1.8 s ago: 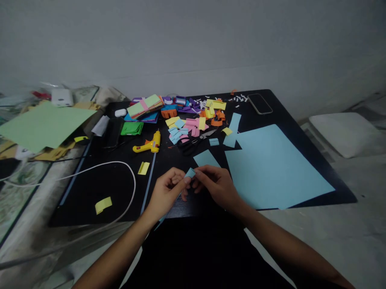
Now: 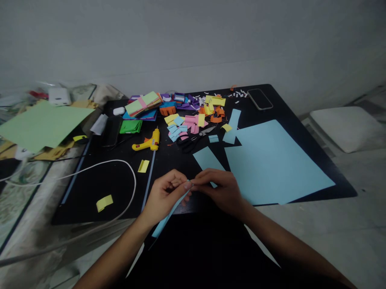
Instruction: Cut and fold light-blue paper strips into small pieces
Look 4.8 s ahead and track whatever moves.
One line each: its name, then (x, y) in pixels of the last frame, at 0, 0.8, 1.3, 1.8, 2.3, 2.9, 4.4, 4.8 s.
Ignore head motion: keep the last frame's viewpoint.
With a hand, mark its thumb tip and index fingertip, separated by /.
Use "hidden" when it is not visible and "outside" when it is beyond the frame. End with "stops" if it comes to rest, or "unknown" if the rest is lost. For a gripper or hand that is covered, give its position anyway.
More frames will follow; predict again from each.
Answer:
light-blue paper strip: (169, 213) (169, 215) (169, 214) (171, 211) (176, 205) (194, 181) (189, 181) (188, 178)
left hand: (192, 183)/(187, 187) (192, 186)/(188, 191) (190, 183)/(186, 189) (188, 180)/(187, 186) (187, 176)/(189, 181) (194, 180)/(193, 184) (183, 176)/(182, 173) (184, 172)/(183, 178)
right hand: (193, 187)/(191, 186) (193, 188)/(192, 188) (191, 186)/(191, 189) (191, 185)/(191, 188) (194, 178)/(194, 182) (196, 171)/(197, 175) (183, 175)/(184, 183) (185, 176)/(186, 181)

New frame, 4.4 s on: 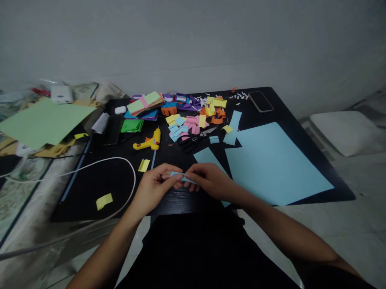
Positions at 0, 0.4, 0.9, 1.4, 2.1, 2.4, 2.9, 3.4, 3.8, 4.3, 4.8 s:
light-blue paper strip: (189, 181) (188, 178) (205, 192) (207, 198) (210, 198) (213, 199) (210, 197) (191, 181) (193, 170) stops
left hand: (184, 176)/(182, 173) (184, 172)/(183, 178) (187, 173)/(184, 182) (191, 177)/(187, 187) (183, 178)/(186, 175) (184, 180)/(187, 179) (183, 175)/(184, 180) (176, 172)/(177, 174) (173, 169)/(174, 171) (176, 174)/(185, 168) (181, 175)/(188, 173)
right hand: (184, 175)/(184, 183) (185, 176)/(186, 181) (188, 171)/(189, 177) (187, 170)/(187, 176) (187, 173)/(188, 177) (186, 176)/(188, 179) (185, 180)/(187, 182) (190, 183)/(193, 187) (199, 169)/(192, 168) (200, 167)/(192, 170) (197, 170)/(193, 175)

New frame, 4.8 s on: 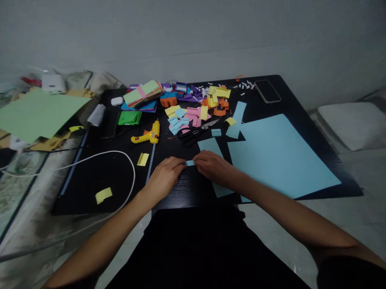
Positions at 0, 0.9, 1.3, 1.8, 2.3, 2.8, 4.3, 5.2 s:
left hand: (181, 170)/(188, 167) (183, 170)/(189, 166) (183, 169)/(189, 166) (182, 169)/(190, 164) (182, 169)/(190, 164) (180, 175)/(190, 165) (181, 182)/(186, 167) (178, 183)/(188, 166)
right hand: (197, 164)/(194, 169) (202, 163)/(196, 169) (203, 163)/(199, 168) (204, 163)/(200, 168) (207, 168)/(197, 166) (208, 171)/(197, 165) (209, 174)/(197, 164) (208, 173)/(206, 163)

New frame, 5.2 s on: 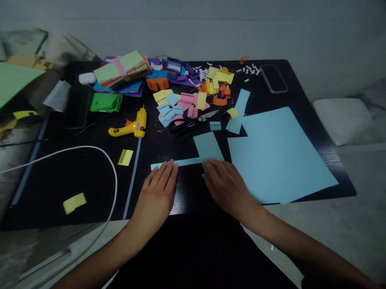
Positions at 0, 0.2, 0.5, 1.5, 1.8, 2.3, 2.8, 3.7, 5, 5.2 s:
left hand: (170, 185)/(181, 165) (170, 185)/(180, 165) (172, 184)/(180, 165) (170, 185)/(179, 166) (170, 186)/(179, 166) (170, 185)/(179, 165) (170, 185)/(179, 166) (177, 170)/(184, 167) (189, 178)/(184, 159) (181, 180)/(173, 162)
right hand: (205, 174)/(202, 162) (194, 178)/(194, 158) (196, 177)/(201, 158) (179, 183)/(182, 164) (185, 181)/(188, 161) (197, 175)/(201, 159) (206, 168)/(199, 162) (205, 164)/(201, 171) (209, 166)/(201, 160) (210, 166)/(201, 159)

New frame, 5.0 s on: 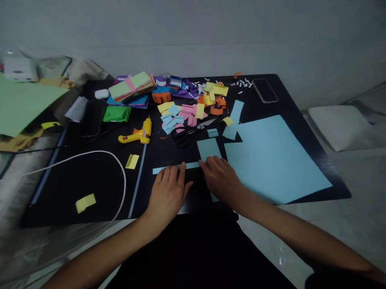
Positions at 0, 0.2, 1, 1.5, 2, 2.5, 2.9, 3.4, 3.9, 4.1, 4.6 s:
left hand: (189, 181)/(185, 163) (182, 183)/(175, 165) (169, 187)/(161, 169) (166, 188)/(161, 170) (170, 187)/(160, 169) (170, 187)/(160, 168) (174, 184)/(165, 163) (185, 185)/(180, 163) (166, 185)/(159, 163) (163, 184)/(156, 162) (168, 168)/(170, 160)
right hand: (208, 170)/(200, 164) (209, 170)/(201, 164) (206, 169)/(199, 161) (167, 192)/(166, 175) (195, 178)/(196, 163) (209, 169)/(212, 155) (191, 180)/(190, 166) (194, 178)/(190, 166) (193, 176)/(190, 166) (194, 170)/(193, 168) (193, 166)/(191, 164)

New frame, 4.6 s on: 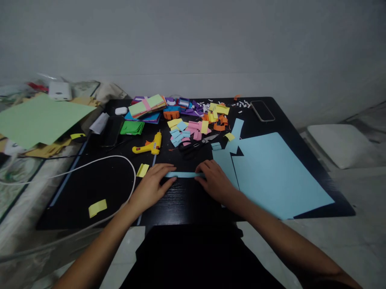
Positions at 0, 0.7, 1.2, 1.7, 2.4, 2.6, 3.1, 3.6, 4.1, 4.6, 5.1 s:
light-blue paper strip: (186, 175) (187, 174) (186, 172) (191, 167) (187, 151) (192, 152) (195, 155) (195, 156) (196, 159) (193, 162) (192, 171)
left hand: (175, 177)/(177, 170) (180, 178)/(180, 176) (171, 158)/(177, 157) (193, 155)/(186, 160) (186, 155)/(192, 164) (191, 156)/(192, 168) (194, 160)/(190, 170) (193, 161)/(190, 172) (193, 163)/(188, 157) (192, 163)/(188, 151) (192, 160)/(190, 157)
right hand: (198, 176)/(196, 175) (199, 174)/(198, 175) (194, 175)/(193, 171) (186, 170)/(186, 174) (195, 158)/(187, 147) (198, 153)/(192, 148) (199, 152)/(197, 153) (200, 151)/(200, 152) (201, 152)/(201, 155) (196, 155)/(198, 151) (193, 161)/(193, 164)

